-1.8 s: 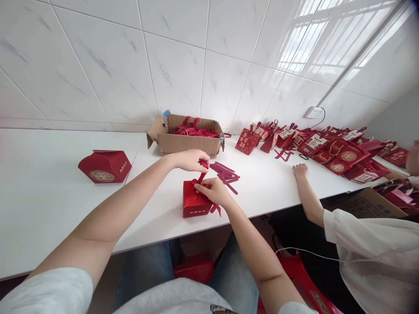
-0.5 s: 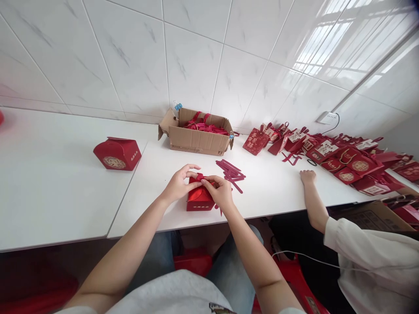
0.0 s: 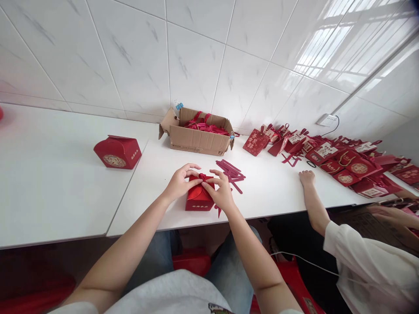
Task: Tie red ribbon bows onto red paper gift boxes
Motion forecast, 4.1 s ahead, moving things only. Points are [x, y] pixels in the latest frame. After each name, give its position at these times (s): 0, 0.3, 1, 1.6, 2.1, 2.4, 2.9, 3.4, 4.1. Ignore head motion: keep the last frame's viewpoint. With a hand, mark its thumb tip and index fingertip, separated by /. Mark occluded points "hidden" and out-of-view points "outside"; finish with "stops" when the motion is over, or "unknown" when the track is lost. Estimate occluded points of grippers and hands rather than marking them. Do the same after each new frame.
left hand: [203, 179]/[200, 170] [205, 177]/[203, 169] [202, 178]/[201, 180] [200, 177]/[200, 178] [200, 177]/[198, 179] [201, 176]/[198, 176] [199, 178]/[202, 177] [198, 180]/[199, 180] [201, 180]/[197, 182]

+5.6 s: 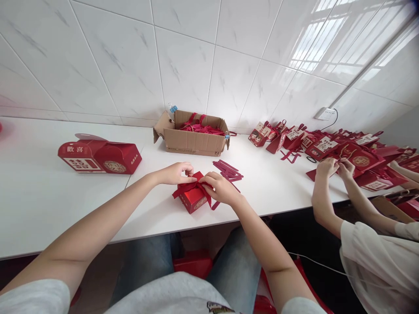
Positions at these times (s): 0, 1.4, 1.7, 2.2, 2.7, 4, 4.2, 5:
left hand: [198, 179]/[187, 179] [196, 177]/[187, 177] [196, 177]/[187, 176] [197, 176]/[190, 175] [183, 176]/[179, 182] [197, 200]/[194, 202] [191, 201]/[191, 206] [190, 180]/[191, 177]
right hand: [205, 185]/[198, 184] [208, 185]/[196, 182] [210, 186]/[195, 184] [209, 187]/[194, 186] [196, 170]/[198, 176] [205, 185]/[200, 182] [208, 183]/[200, 182] [208, 184]/[200, 175]

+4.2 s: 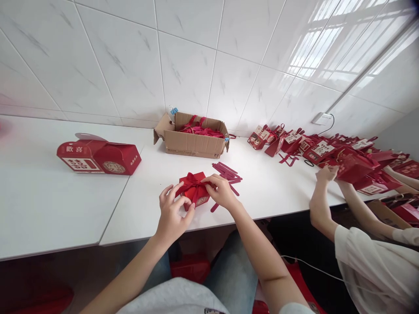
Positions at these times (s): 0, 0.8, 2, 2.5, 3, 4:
left hand: [191, 203]/[190, 207] [190, 182]/[191, 179] [196, 181]/[185, 182] [193, 177]/[192, 185] [192, 173]/[190, 187] [201, 188]/[199, 188]
right hand: [208, 185]/[201, 184] [208, 186]/[201, 177] [204, 189]/[198, 184] [207, 191]/[196, 187] [207, 192]/[196, 191] [206, 184]/[204, 180]

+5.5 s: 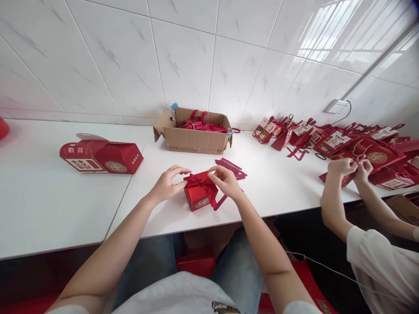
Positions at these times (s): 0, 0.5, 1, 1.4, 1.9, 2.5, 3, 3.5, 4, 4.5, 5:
red hexagonal paper gift box: [200, 192] [199, 191] [198, 192] [198, 193] [199, 192] [198, 192] [197, 192] [197, 192] [198, 190] [255, 188] [273, 187]
red satin ribbon: [202, 182] [201, 180] [199, 181] [199, 181] [199, 181] [199, 180] [198, 182] [201, 184] [200, 182] [264, 182] [280, 179]
left hand: [185, 180]/[191, 173] [191, 174]/[194, 171] [189, 175]/[190, 177] [188, 176]/[189, 179] [188, 176]/[188, 180] [188, 176]/[187, 174] [185, 179]/[181, 177] [184, 195]/[179, 202] [172, 203]/[169, 194] stops
right hand: [209, 175]/[207, 175] [208, 182]/[204, 181] [204, 187]/[199, 183] [204, 186]/[199, 184] [204, 186]/[200, 184] [207, 179]/[204, 178] [212, 179]/[209, 177] [219, 179]/[217, 176] [191, 209]/[217, 184] [243, 198]/[269, 195] [263, 192]/[290, 193]

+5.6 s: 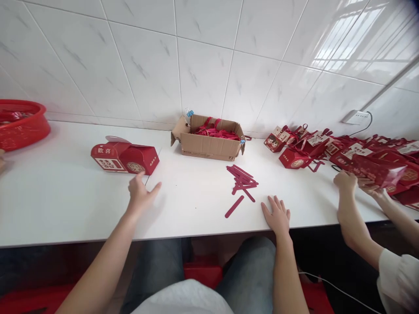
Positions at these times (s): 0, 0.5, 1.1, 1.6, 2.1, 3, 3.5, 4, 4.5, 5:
red hexagonal paper gift box: [140, 160] [139, 160] [181, 164] [214, 168] [215, 165] [215, 165] [215, 165] [213, 162] [213, 162] [213, 165]
red satin ribbon: hidden hidden hidden hidden [212, 129] [231, 158] [241, 163] [241, 184] [232, 180] [231, 181]
left hand: [163, 186]/[151, 176] [150, 163]/[121, 151] [176, 170]/[168, 153] [209, 157]/[207, 151] [218, 136]/[214, 134] [233, 179]/[237, 184] [212, 151]/[213, 153] [208, 161]/[208, 162] [209, 163]/[209, 163] [215, 163]/[216, 162]

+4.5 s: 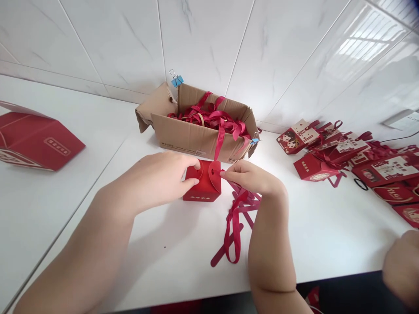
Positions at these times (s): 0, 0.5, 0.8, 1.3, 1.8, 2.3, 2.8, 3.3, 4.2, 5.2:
red satin ribbon: [232, 222] [231, 222] [232, 220] [223, 203] [226, 202] [223, 200] [223, 206] stops
left hand: [195, 182]/[196, 179] [207, 179]/[209, 176] [206, 171]/[208, 176] [212, 142]/[210, 148] [219, 149]/[224, 153] [201, 173]/[194, 165] [190, 169]/[191, 151] [192, 169]/[191, 153] [194, 169]/[193, 155] [195, 164]/[182, 172]
right hand: [221, 177]/[241, 182] [222, 177]/[240, 178] [213, 176]/[234, 178] [220, 143]/[208, 159] [236, 136]/[216, 155] [216, 147]/[218, 156] [193, 161]/[204, 173] [196, 164]/[206, 174] [194, 165]/[200, 174] [196, 168]/[203, 177]

